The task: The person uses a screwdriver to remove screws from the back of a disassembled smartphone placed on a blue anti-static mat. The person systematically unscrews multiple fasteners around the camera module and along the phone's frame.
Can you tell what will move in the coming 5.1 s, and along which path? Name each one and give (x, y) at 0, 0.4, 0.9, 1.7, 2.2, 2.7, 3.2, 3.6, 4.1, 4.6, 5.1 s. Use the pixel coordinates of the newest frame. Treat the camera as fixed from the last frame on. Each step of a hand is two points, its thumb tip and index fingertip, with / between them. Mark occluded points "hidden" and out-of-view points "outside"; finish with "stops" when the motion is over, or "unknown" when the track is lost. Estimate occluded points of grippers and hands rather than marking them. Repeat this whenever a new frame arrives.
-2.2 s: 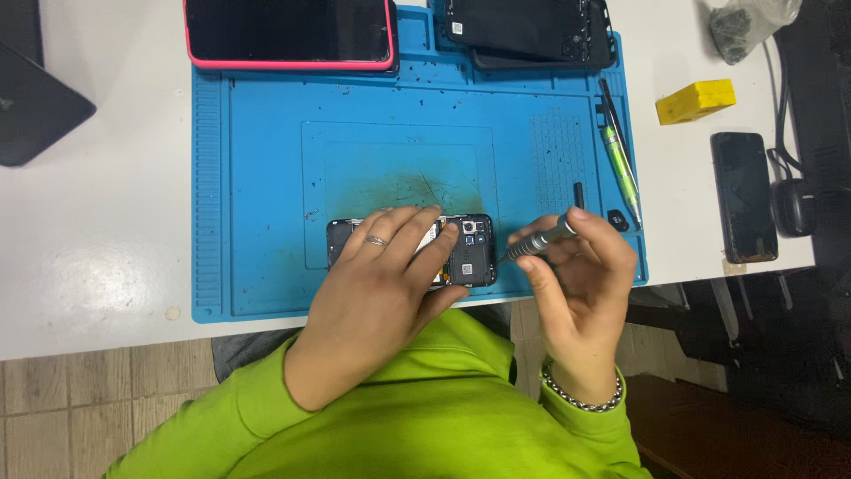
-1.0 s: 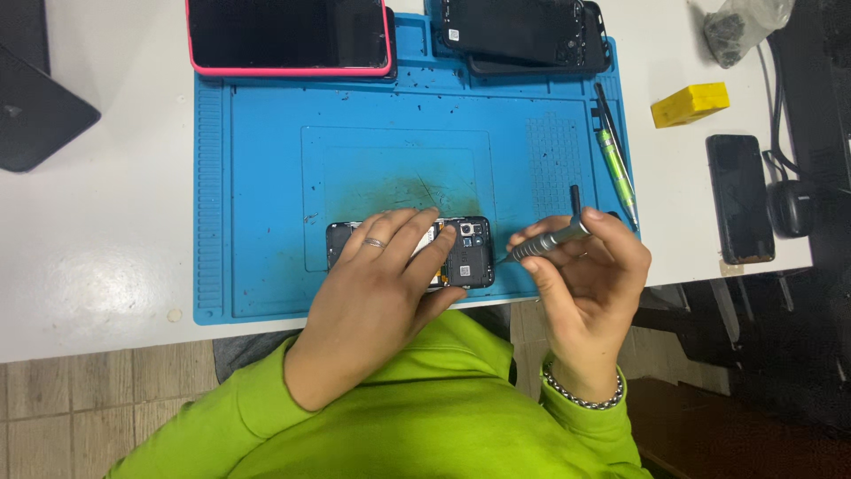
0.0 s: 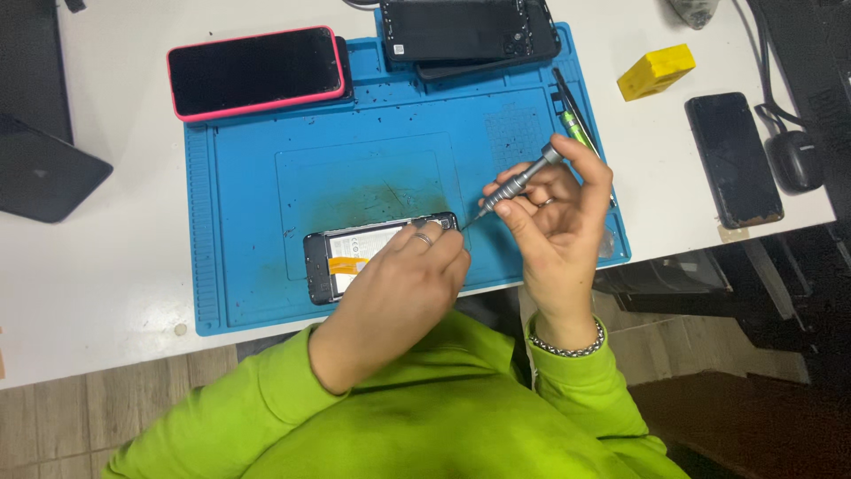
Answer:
silver precision screwdriver: (513, 185) (514, 184) (515, 184) (485, 205) (475, 217) (470, 219) (464, 215) (470, 215) (468, 216) (487, 209) (525, 189)
left hand: (454, 261)/(447, 277) (456, 261)/(453, 273) (459, 265)/(457, 283) (455, 289)/(451, 256) (450, 287)/(449, 256) (446, 290)/(446, 255) (448, 292)/(443, 255) (448, 294)/(443, 258) (448, 293)/(443, 256) (434, 280)/(446, 260) (454, 261)/(445, 278)
right hand: (498, 203)/(555, 145) (499, 201)/(556, 143) (500, 201)/(558, 142) (469, 229)/(502, 170) (483, 231)/(491, 185) (471, 237)/(487, 185) (468, 233)/(480, 176) (472, 233)/(490, 176) (468, 235)/(484, 178) (487, 226)/(518, 167) (520, 203)/(576, 142)

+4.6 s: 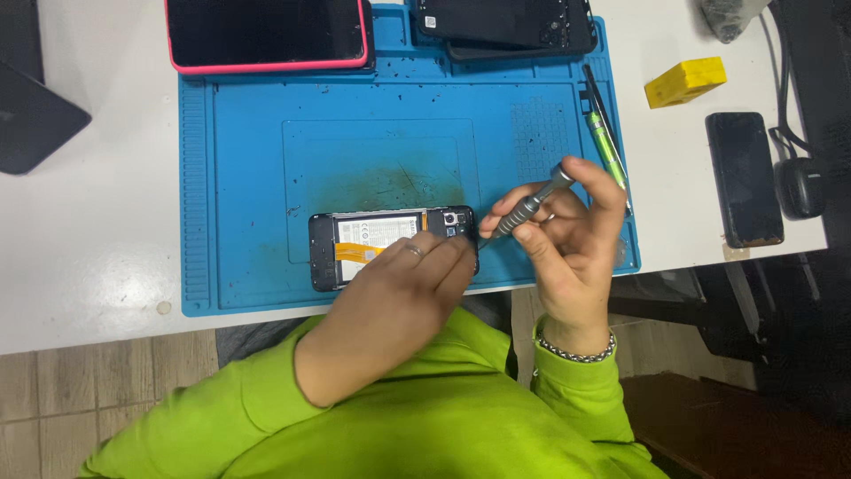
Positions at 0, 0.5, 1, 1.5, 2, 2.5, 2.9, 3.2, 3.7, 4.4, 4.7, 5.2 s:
silver precision screwdriver: (525, 209) (564, 192) (567, 190) (567, 190) (568, 190) (568, 188) (518, 222) (513, 227) (502, 231) (505, 242) (501, 236) (501, 236)
left hand: (452, 276)/(467, 257) (474, 258)/(462, 274) (487, 263)/(472, 278) (489, 259)/(478, 274) (398, 172)/(397, 180) (405, 157)/(397, 166) (455, 281)/(460, 241) (452, 280)/(454, 237) stops
right hand: (521, 227)/(566, 168) (558, 205)/(624, 148) (560, 205)/(628, 147) (561, 204)/(633, 146) (557, 202)/(633, 145) (561, 201)/(638, 145) (499, 245)/(551, 182) (496, 249)/(539, 193) (493, 250)/(528, 201) (503, 257)/(530, 223) (474, 265)/(526, 207) (477, 264)/(521, 206)

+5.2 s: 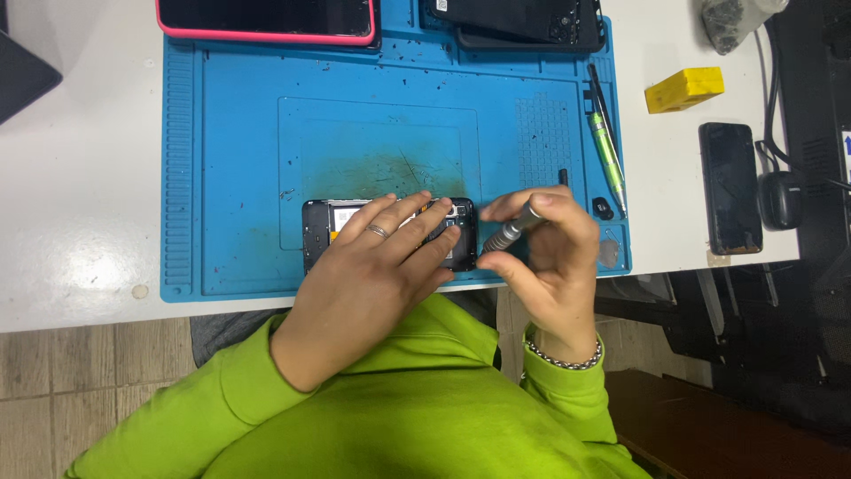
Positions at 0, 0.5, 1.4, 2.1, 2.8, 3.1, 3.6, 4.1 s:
right hand: (483, 259)/(535, 202) (503, 245)/(539, 199) (501, 258)/(547, 210) (513, 254)/(552, 211) (497, 258)/(547, 216) (481, 266)/(542, 214) (474, 267)/(539, 215) (485, 258)/(535, 211)

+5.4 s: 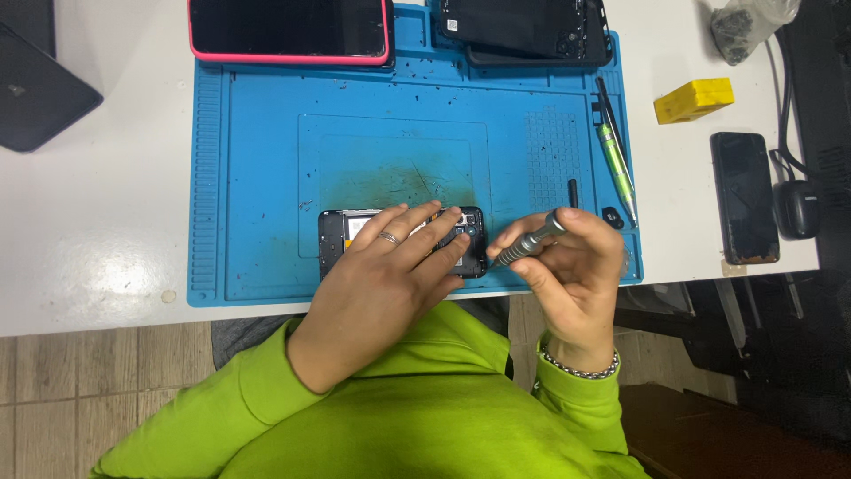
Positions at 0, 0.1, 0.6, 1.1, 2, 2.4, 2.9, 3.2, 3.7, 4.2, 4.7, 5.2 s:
silver precision screwdriver: (528, 242) (536, 239) (580, 220) (586, 218) (588, 215) (595, 215) (596, 213) (592, 214) (563, 224) (544, 257) (492, 265) (482, 265)
left hand: (463, 281)/(466, 239) (463, 280)/(466, 240) (489, 268)/(480, 276) (508, 275)/(481, 284) (505, 271)/(479, 282) (439, 190)/(432, 188) (424, 178)/(418, 180) (412, 285)/(409, 216) (405, 290)/(404, 234) (445, 301)/(450, 235) (443, 295)/(447, 238) (440, 299)/(442, 240)
right hand: (516, 266)/(564, 217) (523, 261)/(578, 213) (559, 234)/(646, 186) (565, 231)/(653, 182) (570, 230)/(658, 181) (575, 227)/(668, 181) (575, 225)/(667, 180) (574, 226)/(667, 179) (541, 238)/(623, 188) (516, 262)/(600, 225) (473, 287)/(536, 240) (465, 285)/(518, 236)

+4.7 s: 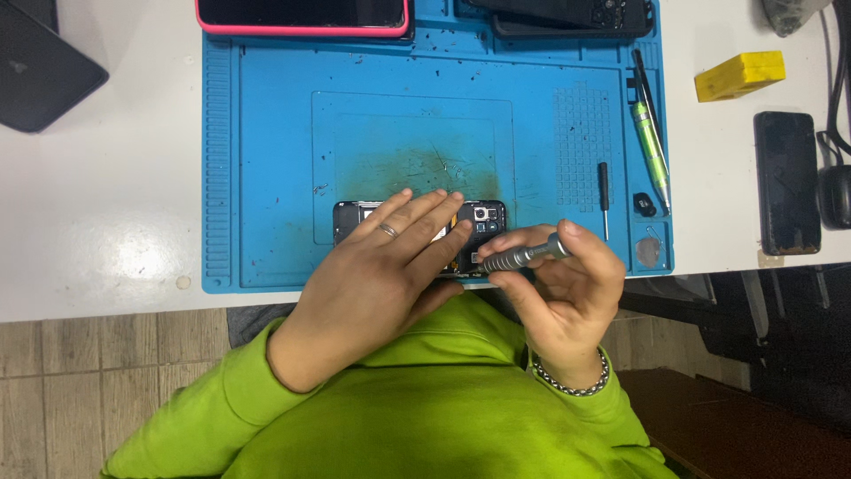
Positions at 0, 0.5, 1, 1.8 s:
silver precision screwdriver: (519, 257) (508, 256) (505, 257) (490, 254)
right hand: (496, 279)/(569, 232) (488, 276)/(549, 227) (488, 278)/(549, 228) (498, 268)/(519, 222)

